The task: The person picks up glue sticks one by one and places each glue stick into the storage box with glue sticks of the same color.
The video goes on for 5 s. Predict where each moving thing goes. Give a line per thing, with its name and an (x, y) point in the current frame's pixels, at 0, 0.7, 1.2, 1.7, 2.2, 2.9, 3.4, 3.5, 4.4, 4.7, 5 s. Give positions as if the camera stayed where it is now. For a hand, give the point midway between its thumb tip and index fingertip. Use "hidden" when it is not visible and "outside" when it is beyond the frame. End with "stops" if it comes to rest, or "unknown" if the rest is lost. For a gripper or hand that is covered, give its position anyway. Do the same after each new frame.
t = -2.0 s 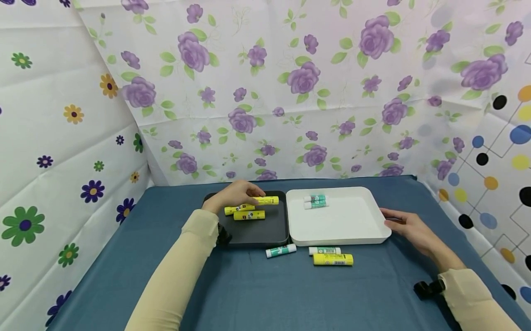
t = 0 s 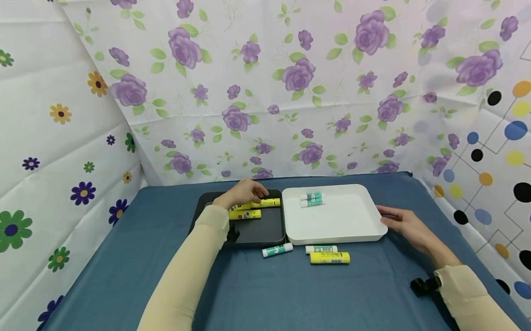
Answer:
green and white glue stick: (277, 249) (277, 249) (277, 249) (277, 249) (277, 249) (277, 249) (278, 250) (278, 250) (281, 259) stops
left hand: (261, 197) (265, 197) (271, 204) (273, 217) (270, 231) (269, 246) (272, 253) (272, 253) (277, 257) stops

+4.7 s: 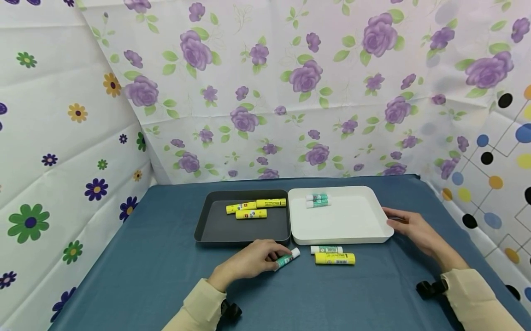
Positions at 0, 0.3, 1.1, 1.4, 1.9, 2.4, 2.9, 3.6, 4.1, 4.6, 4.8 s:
green and white glue stick: (286, 258) (285, 262) (286, 265) (288, 261) (289, 257) (291, 247) (295, 232) (301, 213) (304, 208) (309, 206) (310, 206)
left hand: (282, 257) (280, 258) (281, 260) (283, 257) (283, 254) (285, 244) (289, 230) (294, 213) (298, 208) (301, 205) (303, 205)

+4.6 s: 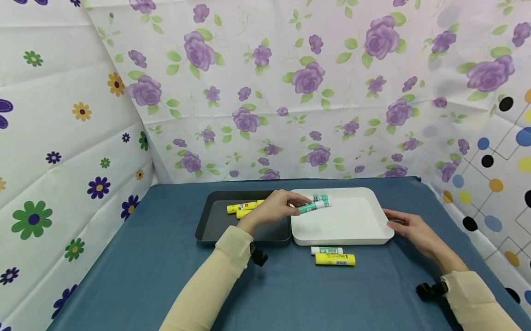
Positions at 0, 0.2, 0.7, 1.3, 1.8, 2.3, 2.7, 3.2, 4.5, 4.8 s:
green and white glue stick: (309, 207) (310, 207) (314, 204) (318, 202) (321, 202) (322, 209) stops
left hand: (302, 206) (304, 205) (307, 202) (312, 202) (316, 201) (316, 205) (313, 205) (313, 204) (323, 224) (323, 231)

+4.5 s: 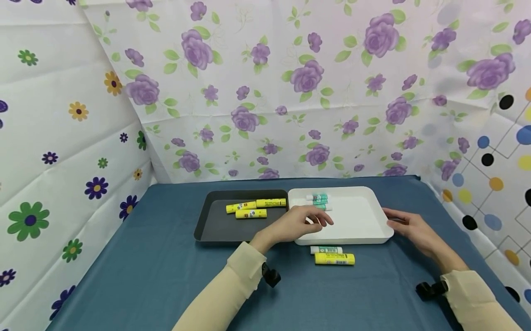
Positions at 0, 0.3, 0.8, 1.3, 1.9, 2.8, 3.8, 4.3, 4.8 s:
left hand: (322, 224) (322, 231) (324, 237) (327, 243) (328, 249) (325, 255) (327, 263) stops

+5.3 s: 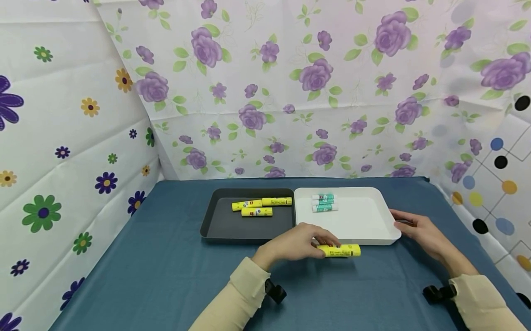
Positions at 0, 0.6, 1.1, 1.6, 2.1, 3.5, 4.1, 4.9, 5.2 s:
yellow glue stick: (339, 251) (321, 228) (307, 217) (292, 210) (277, 205) (275, 211) (277, 215) (280, 215) (281, 215)
left hand: (329, 247) (311, 226) (297, 216) (283, 209) (269, 204) (266, 207) (268, 213) stops

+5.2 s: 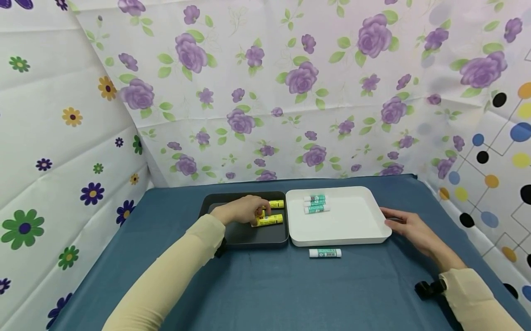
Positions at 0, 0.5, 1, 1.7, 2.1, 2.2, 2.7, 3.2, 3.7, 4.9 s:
yellow glue stick: (267, 220) (263, 238) stops
green and white glue stick: (325, 253) (325, 253) (325, 253) (325, 253) (325, 253) (325, 253) (325, 253) (325, 259) (328, 266) (325, 242)
left hand: (260, 217) (272, 209) (281, 212) (300, 228) (310, 240) (312, 243) (316, 257) (319, 257) (320, 262) (318, 240)

